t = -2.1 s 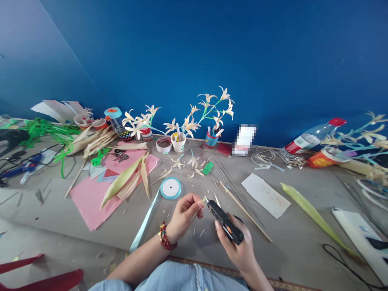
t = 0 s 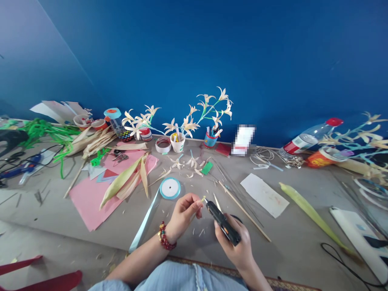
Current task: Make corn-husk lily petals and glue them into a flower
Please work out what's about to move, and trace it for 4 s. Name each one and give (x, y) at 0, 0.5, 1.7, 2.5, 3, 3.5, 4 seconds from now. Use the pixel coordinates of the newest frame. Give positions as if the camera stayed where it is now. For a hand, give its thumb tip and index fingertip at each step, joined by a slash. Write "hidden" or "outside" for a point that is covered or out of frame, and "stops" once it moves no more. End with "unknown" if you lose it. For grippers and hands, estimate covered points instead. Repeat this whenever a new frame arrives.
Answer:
black hot glue gun: (224, 223) (223, 224) (269, 217) stops
thin corn-husk flower stem: (199, 203) (199, 204) (198, 201) (192, 201) (200, 207) (207, 214) (205, 213)
pale corn-husk petal: hidden hidden (220, 185) (211, 193) (216, 202) (222, 202) (217, 199)
left hand: (202, 201)/(200, 207) (202, 201)/(200, 207) (200, 199)/(197, 206) (192, 200)/(192, 206) (201, 205)/(199, 213) (210, 211)/(208, 220) (209, 209)/(207, 219)
right hand: (218, 224)/(218, 221) (218, 224)/(217, 223) (227, 188)/(224, 190) (217, 198)/(208, 193) (217, 207)/(219, 206) (222, 208)/(225, 211) (218, 204)/(222, 210)

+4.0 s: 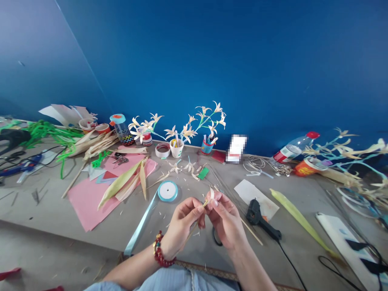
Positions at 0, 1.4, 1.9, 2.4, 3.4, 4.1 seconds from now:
thin corn-husk flower stem: (201, 209) (201, 208) (201, 213) (201, 213) (202, 218) (200, 224)
pale corn-husk petal: (212, 196) (214, 200) (212, 207) (219, 213) (212, 206) (210, 207)
right hand: (212, 200)/(215, 207) (214, 207)/(219, 209) (215, 213)/(214, 208) (220, 209)/(221, 214) (216, 204)/(215, 207) (215, 205)/(213, 204)

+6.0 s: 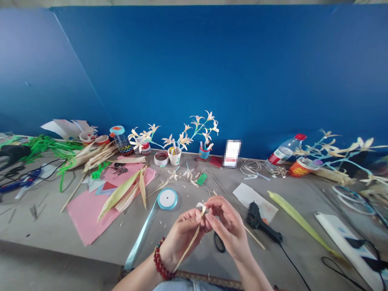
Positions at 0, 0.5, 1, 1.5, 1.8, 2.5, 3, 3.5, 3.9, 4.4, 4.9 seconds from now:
black hot glue gun: (258, 221) (258, 221) (258, 221) (258, 221) (258, 221) (258, 221) (256, 215) (259, 220) (267, 221) (289, 212) (211, 221)
thin corn-husk flower stem: (196, 233) (193, 242) (196, 245) (200, 227) (199, 224) (188, 212) (184, 211) (185, 211) (187, 212) (186, 208) (187, 209)
pale corn-husk petal: (202, 208) (196, 213) (201, 215) (204, 211) (203, 209) (192, 196) stops
left hand: (202, 218)/(202, 224) (201, 228)/(202, 236) (204, 232)/(204, 243) (202, 222)/(202, 223) (199, 220)/(201, 226) (190, 205)/(190, 214) (187, 202)/(187, 208) stops
right hand: (208, 213)/(206, 209) (202, 225)/(202, 225) (203, 231)/(206, 230) (204, 221)/(207, 224) (202, 220)/(206, 225) (210, 216)/(212, 222) (256, 221)/(254, 211) (267, 230)/(263, 221) (271, 229)/(267, 220) (276, 218)/(272, 218) (204, 225)/(206, 227)

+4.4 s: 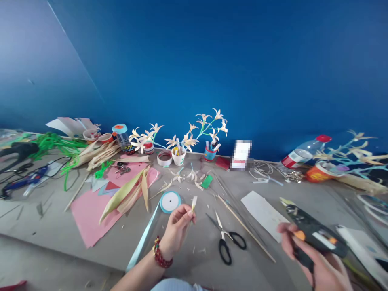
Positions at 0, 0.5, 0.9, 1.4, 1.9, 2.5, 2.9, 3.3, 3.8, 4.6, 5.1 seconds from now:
black hot glue gun: (312, 232) (217, 235) stops
right hand: (293, 236)/(288, 234) (209, 237)/(212, 239) (208, 235)/(215, 246) (208, 236)/(214, 245) (208, 236)/(215, 246) (207, 237)/(215, 247) stops

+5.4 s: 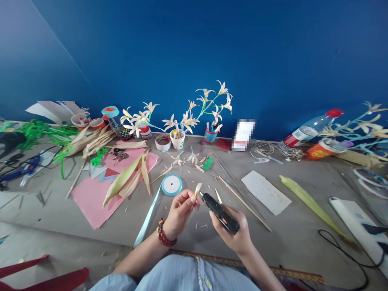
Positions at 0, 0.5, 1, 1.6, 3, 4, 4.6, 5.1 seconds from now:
black hot glue gun: (221, 213) (260, 200) (270, 210) (275, 216) stops
thin corn-husk flower stem: (193, 201) (188, 196) (184, 196) (185, 196) (197, 207) (204, 217) (204, 218) (204, 221)
pale corn-husk petal: (198, 188) (192, 182) (186, 182) (188, 183) (200, 190) (209, 199) stops
pale corn-husk petal: hidden hidden hidden (199, 166) (209, 195) (213, 199) stops
left hand: (196, 196)/(196, 203) (190, 191)/(190, 199) (185, 191)/(185, 199) (185, 192)/(186, 199) (199, 202)/(201, 207) (208, 210)/(207, 215) (209, 210)/(208, 218) (209, 211)/(210, 219)
right hand: (213, 213)/(221, 225) (254, 204)/(258, 203) (275, 210)/(274, 206) (200, 166)/(199, 168) (211, 199)/(215, 202) (217, 206)/(217, 209) (215, 204)/(215, 206) (216, 203)/(215, 205)

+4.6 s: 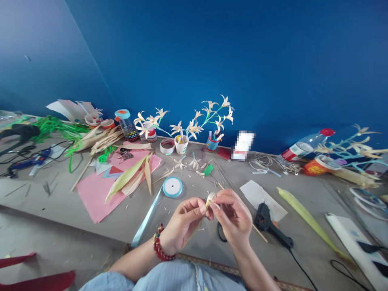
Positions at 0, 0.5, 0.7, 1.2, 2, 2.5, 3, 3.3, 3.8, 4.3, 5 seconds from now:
thin corn-husk flower stem: (203, 214) (202, 216) (202, 217) (200, 220) (206, 212) (204, 208) (204, 205) (204, 205) (204, 204) stops
pale corn-husk petal: (209, 198) (210, 197) (210, 197) (208, 196) (207, 198) (203, 195) (202, 193) (201, 193) (201, 192) (202, 192) (200, 189)
left hand: (208, 206)/(207, 215) (208, 208)/(208, 215) (208, 207)/(208, 214) (205, 207)/(207, 212) (204, 209)/(206, 215) (202, 205)/(206, 210) (200, 203)/(205, 208) (201, 202)/(205, 207) stops
right hand: (214, 202)/(213, 204) (214, 202)/(213, 203) (214, 203)/(213, 204) (212, 206)/(214, 204) (212, 211)/(206, 213) (210, 208)/(204, 208) (207, 204)/(206, 209) (207, 203)/(205, 208) (208, 203)/(205, 207) (209, 203)/(205, 207) (205, 202)/(203, 202)

